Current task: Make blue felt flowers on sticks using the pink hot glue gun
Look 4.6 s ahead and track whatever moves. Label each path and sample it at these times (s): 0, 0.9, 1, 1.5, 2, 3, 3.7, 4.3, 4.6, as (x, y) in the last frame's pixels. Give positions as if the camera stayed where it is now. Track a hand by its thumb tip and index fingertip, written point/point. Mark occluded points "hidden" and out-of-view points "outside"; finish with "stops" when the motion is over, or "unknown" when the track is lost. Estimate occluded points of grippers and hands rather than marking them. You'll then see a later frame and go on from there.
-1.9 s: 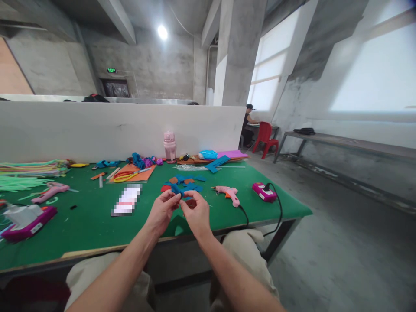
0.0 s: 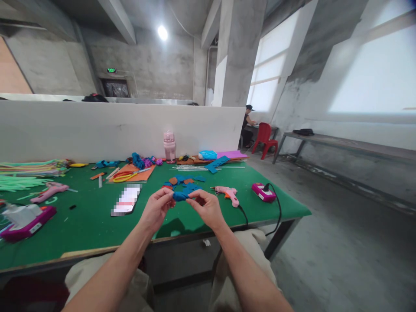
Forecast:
blue felt flower on a stick: (179, 196) (178, 189) (177, 190) (176, 187) stops
pink hot glue gun: (228, 193) (228, 193) (228, 193) (228, 193) (228, 193) (227, 178) (203, 188) (199, 192) (199, 191)
left hand: (174, 194)/(173, 197) (184, 198)/(184, 198) (183, 197)/(184, 197) (183, 198)/(181, 199) (181, 195)/(179, 197) stops
right hand: (188, 200)/(188, 199) (186, 198)/(187, 197) (184, 199)/(186, 198) (183, 200)/(183, 202) (186, 199)/(184, 200) (229, 190)/(229, 188) (206, 199)/(201, 194) (202, 202)/(199, 196) (202, 202)/(199, 192)

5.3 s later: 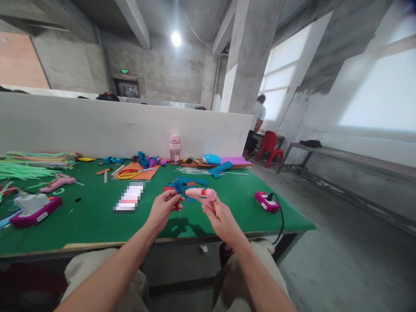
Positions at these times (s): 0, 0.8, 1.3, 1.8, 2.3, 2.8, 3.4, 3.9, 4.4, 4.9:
pink hot glue gun: (203, 194) (205, 194) (223, 186) (226, 195) (229, 198) stops
left hand: (181, 196)/(180, 196) (182, 196)/(180, 197) (183, 196)/(182, 197) (182, 196)/(180, 197) (187, 199)/(183, 201) (189, 202)/(187, 203) (191, 203)/(187, 204) (191, 204)/(187, 205) (190, 203)/(185, 205) (187, 202)/(182, 203)
right hand: (205, 207)/(202, 192) (206, 205)/(204, 193) (219, 197)/(219, 196) (229, 201)/(234, 200) (189, 201)/(190, 197) (186, 200)/(188, 197) (189, 198)/(188, 198) (189, 199)/(188, 198) (190, 200)/(188, 200) (186, 204)/(183, 197)

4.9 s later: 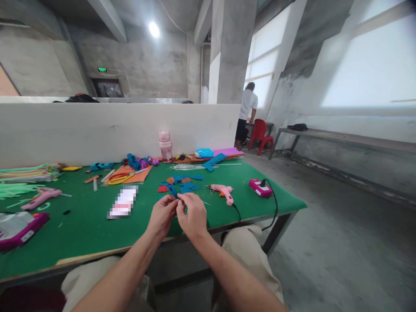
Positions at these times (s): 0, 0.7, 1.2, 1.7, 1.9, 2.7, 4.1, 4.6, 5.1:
blue felt flower on a stick: (173, 190) (173, 187) (181, 193) (181, 201) (182, 202) (185, 200) (183, 197) stops
left hand: (181, 200)/(176, 202) (180, 198)/(176, 202) (184, 203)/(182, 206) (182, 202)/(183, 201) (181, 203)/(183, 201) (184, 205)/(185, 204) stops
right hand: (181, 202)/(177, 195) (196, 188)/(192, 196) (181, 203)/(182, 199) (183, 204)/(178, 198) (180, 209)/(179, 190) (184, 205)/(181, 201) (191, 197)/(188, 199) (192, 197)/(189, 199) (193, 197)/(189, 196)

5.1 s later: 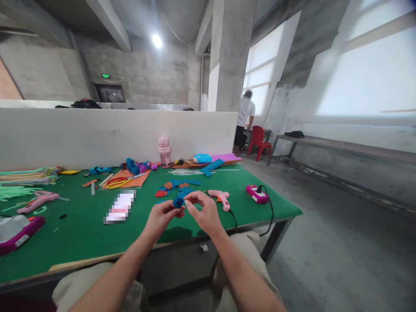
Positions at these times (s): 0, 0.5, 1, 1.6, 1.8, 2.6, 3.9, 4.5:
blue felt flower on a stick: (179, 201) (176, 198) (173, 197) (179, 199) (179, 199) (168, 192) (180, 195) (178, 193)
left hand: (182, 210)/(184, 210) (181, 208)/(181, 208) (180, 207)/(178, 209) (182, 208)/(179, 210) (182, 208)/(180, 211) (173, 201)/(169, 203) (184, 209)/(183, 211) (183, 208)/(182, 211)
right hand: (189, 203)/(185, 201) (197, 202)/(194, 207) (188, 199)/(187, 202) (189, 199)/(185, 196) (190, 199)/(186, 199) (175, 222)/(174, 224) (178, 205)/(180, 204) (178, 208)/(179, 203)

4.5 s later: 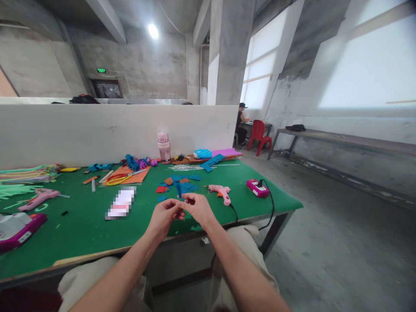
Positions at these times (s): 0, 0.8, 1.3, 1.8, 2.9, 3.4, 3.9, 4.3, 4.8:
right hand: (178, 203)/(179, 198) (182, 201)/(182, 204) (189, 193)/(186, 199) (182, 198)/(181, 196) (191, 190)/(183, 196) (183, 201)/(183, 203) (183, 202)/(186, 207) (192, 190)/(190, 193) (181, 202)/(182, 199)

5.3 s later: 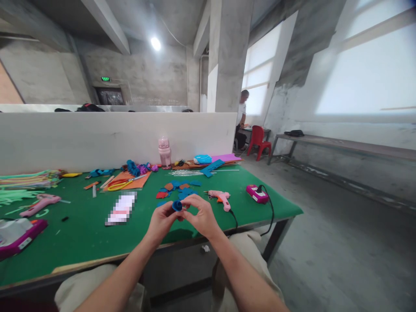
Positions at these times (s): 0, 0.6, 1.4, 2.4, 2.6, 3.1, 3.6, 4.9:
blue felt flower on a stick: (177, 205) (182, 209) (181, 212) (157, 181) (158, 184) (159, 175) (162, 183) (170, 188)
blue felt petal piece: hidden hidden hidden (184, 199) (184, 199) (186, 193) (182, 199) (182, 212)
left hand: (185, 212)/(183, 211) (184, 216)/(184, 213) (184, 215)/(187, 215) (171, 189)/(170, 192) (171, 193)/(170, 196) (172, 186)/(172, 189) (179, 196)/(177, 199) (183, 205)/(180, 208)
right hand: (181, 212)/(178, 205) (179, 216)/(179, 208) (183, 215)/(179, 213) (195, 185)/(195, 187) (188, 201)/(188, 201) (192, 195)/(191, 195) (191, 196)/(190, 201) (186, 212)/(189, 217)

